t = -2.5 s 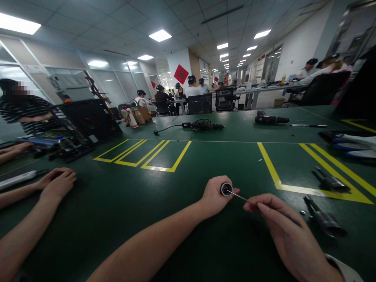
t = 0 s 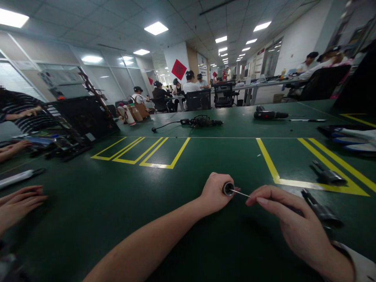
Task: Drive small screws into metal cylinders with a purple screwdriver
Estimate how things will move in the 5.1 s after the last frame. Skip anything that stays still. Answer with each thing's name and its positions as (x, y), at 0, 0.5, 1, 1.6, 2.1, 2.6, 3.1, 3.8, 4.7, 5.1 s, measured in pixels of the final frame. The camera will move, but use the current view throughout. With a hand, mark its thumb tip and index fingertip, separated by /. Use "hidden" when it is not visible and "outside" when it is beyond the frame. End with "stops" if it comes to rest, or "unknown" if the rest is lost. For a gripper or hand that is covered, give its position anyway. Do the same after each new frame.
purple screwdriver: (258, 200) (256, 200) (257, 196) (268, 188) (250, 199) (253, 198) (258, 194) (268, 193) (238, 236) (256, 227)
hollow metal cylinder: (227, 189) (229, 191) (228, 190) (228, 188) (232, 193) (233, 195) (228, 188) (223, 179) (203, 192) (207, 194)
left hand: (239, 191)/(232, 191) (241, 194)/(233, 194) (239, 193)/(232, 193) (246, 198)/(234, 190) (241, 198)/(237, 199) (243, 202)/(239, 199) (259, 228)/(244, 208) (226, 183)/(226, 179) (213, 198)/(208, 183) (210, 200)/(208, 185)
right hand: (257, 196)/(249, 204) (252, 199)/(251, 210) (257, 189)/(254, 195) (274, 182)/(270, 189) (242, 198)/(239, 199) (241, 196)/(239, 191) (246, 192)/(244, 183) (252, 187)/(248, 180) (236, 245)/(225, 240) (248, 213)/(253, 231)

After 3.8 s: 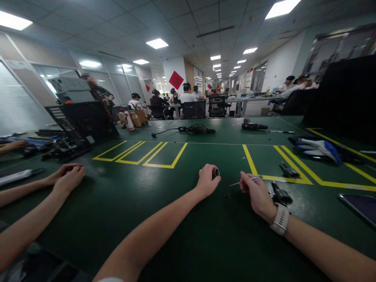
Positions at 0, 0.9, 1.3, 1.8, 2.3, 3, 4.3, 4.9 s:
purple screwdriver: (246, 181) (223, 202) (234, 195) (230, 203) (243, 194) (232, 220) (230, 200) (229, 203)
hollow metal cylinder: (215, 172) (201, 180) (204, 181) (209, 185) (212, 189) (210, 194) (207, 190) (208, 190)
left hand: (218, 175)/(217, 172) (208, 183)/(204, 174) (206, 185)/(205, 175) (212, 191)/(211, 178) (215, 195)/(215, 180) (214, 194)/(214, 186) (209, 189)/(211, 183) (210, 191)/(211, 184)
right hand: (235, 177)/(233, 173) (222, 207)/(216, 205) (229, 187)/(233, 200) (221, 202)/(228, 213) (239, 192)/(236, 199) (227, 222)/(221, 226) (225, 193)/(229, 207) (222, 199)/(226, 211)

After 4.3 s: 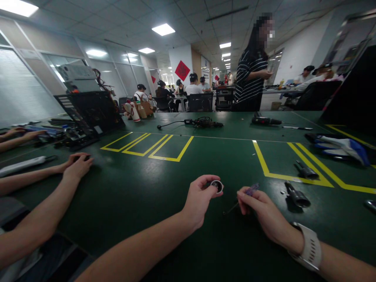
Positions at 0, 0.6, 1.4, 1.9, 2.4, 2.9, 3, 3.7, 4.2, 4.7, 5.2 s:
purple screwdriver: (242, 199) (241, 202) (246, 199) (246, 200) (246, 207) (250, 206) (250, 204) (254, 200) (256, 209) (245, 201) (243, 200)
hollow metal cylinder: (216, 186) (217, 187) (218, 189) (221, 193) (217, 189) (218, 189) (218, 189) (219, 189) (218, 187) (218, 187) (219, 190)
left hand: (219, 186)/(221, 179) (220, 187)/(221, 180) (220, 189)/(222, 182) (222, 192)/(225, 185) (221, 189)/(222, 182) (221, 189)/(223, 182) (220, 189)/(223, 182) (221, 189)/(223, 182) (220, 190)/(222, 179) (218, 191)/(220, 180) (220, 195)/(222, 183)
right hand: (237, 191)/(241, 206) (234, 197)/(237, 211) (237, 191)/(240, 204) (234, 196)/(241, 210) (234, 214)/(236, 224) (234, 205)/(231, 218) (234, 205)/(231, 215) (242, 206)/(241, 212) (239, 202)/(236, 210) (232, 199)/(233, 205) (233, 197)/(231, 206)

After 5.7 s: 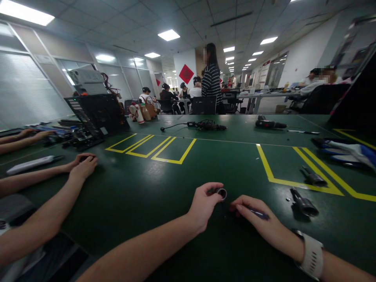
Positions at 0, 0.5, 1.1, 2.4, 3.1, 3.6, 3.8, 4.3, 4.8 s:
purple screwdriver: (248, 209) (249, 209) (256, 208) (244, 200) (250, 219) (256, 227) (255, 227) (253, 232) (258, 222)
hollow metal cylinder: (220, 193) (219, 192) (218, 189) (213, 183) (223, 191) (229, 201) (230, 203) (229, 204) (218, 186)
left hand: (222, 198)/(223, 185) (220, 195)/(221, 183) (220, 192)/(220, 181) (213, 188)/(214, 177) (225, 195)/(225, 183) (232, 205)/(234, 192) (232, 204)/(237, 196) (230, 202)/(236, 196) (223, 190)/(222, 178)
right hand: (236, 205)/(232, 212) (238, 203)/(232, 208) (244, 201)/(238, 209) (236, 203)/(238, 214) (252, 227)/(240, 216) (249, 224)/(238, 213) (250, 223)/(237, 214) (246, 229)/(234, 218) (243, 212)/(239, 225)

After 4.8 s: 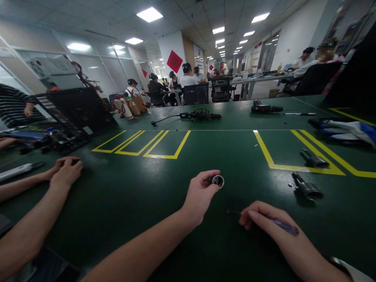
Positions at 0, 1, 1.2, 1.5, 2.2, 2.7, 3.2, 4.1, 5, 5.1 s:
purple screwdriver: (264, 219) (272, 227) (270, 227) (269, 229) (268, 233) (261, 228) (276, 233) (258, 223) stops
hollow metal cylinder: (217, 181) (227, 189) (232, 195) (233, 199) (227, 195) (190, 161) (219, 184) (224, 202) stops
left hand: (222, 186)/(220, 172) (229, 192)/(228, 180) (233, 197)/(234, 186) (234, 202)/(236, 192) (226, 192)/(229, 187) (192, 166)/(193, 156) (231, 194)/(222, 181) (241, 204)/(230, 205) (238, 203)/(229, 206) (238, 201)/(229, 205)
right hand: (247, 210)/(243, 224) (263, 227)/(250, 220) (259, 229)/(247, 214) (256, 229)/(246, 215) (256, 233)/(243, 219) (247, 225)/(239, 222) (268, 229)/(268, 243) (257, 225)/(243, 226) (261, 222)/(247, 226) (259, 225)/(246, 228)

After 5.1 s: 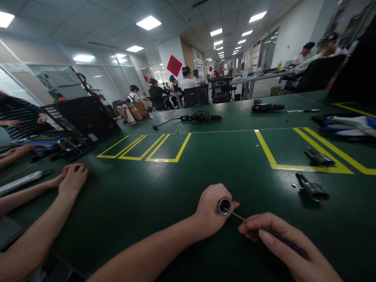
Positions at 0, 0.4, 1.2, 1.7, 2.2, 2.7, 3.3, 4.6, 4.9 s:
purple screwdriver: (261, 228) (262, 227) (265, 227) (267, 228) (260, 224) (258, 217) (261, 218) (267, 221) (268, 225)
hollow metal cylinder: (224, 206) (223, 204) (224, 206) (231, 215) (225, 206) (224, 206) (226, 205) (229, 207) (232, 212)
left hand: (239, 204)/(230, 208) (240, 204)/(230, 207) (240, 206)/(231, 209) (242, 215)/(235, 216) (239, 206)/(230, 208) (238, 206)/(230, 208) (240, 210)/(229, 203) (240, 212)/(234, 210) (243, 219)/(237, 214)
right hand: (260, 229)/(247, 233) (262, 227)/(247, 230) (262, 232)/(248, 228) (259, 222)/(251, 233) (261, 221)/(248, 222) (262, 207)/(250, 211) (265, 206)/(254, 214) (265, 213)/(256, 221) (263, 217)/(256, 227)

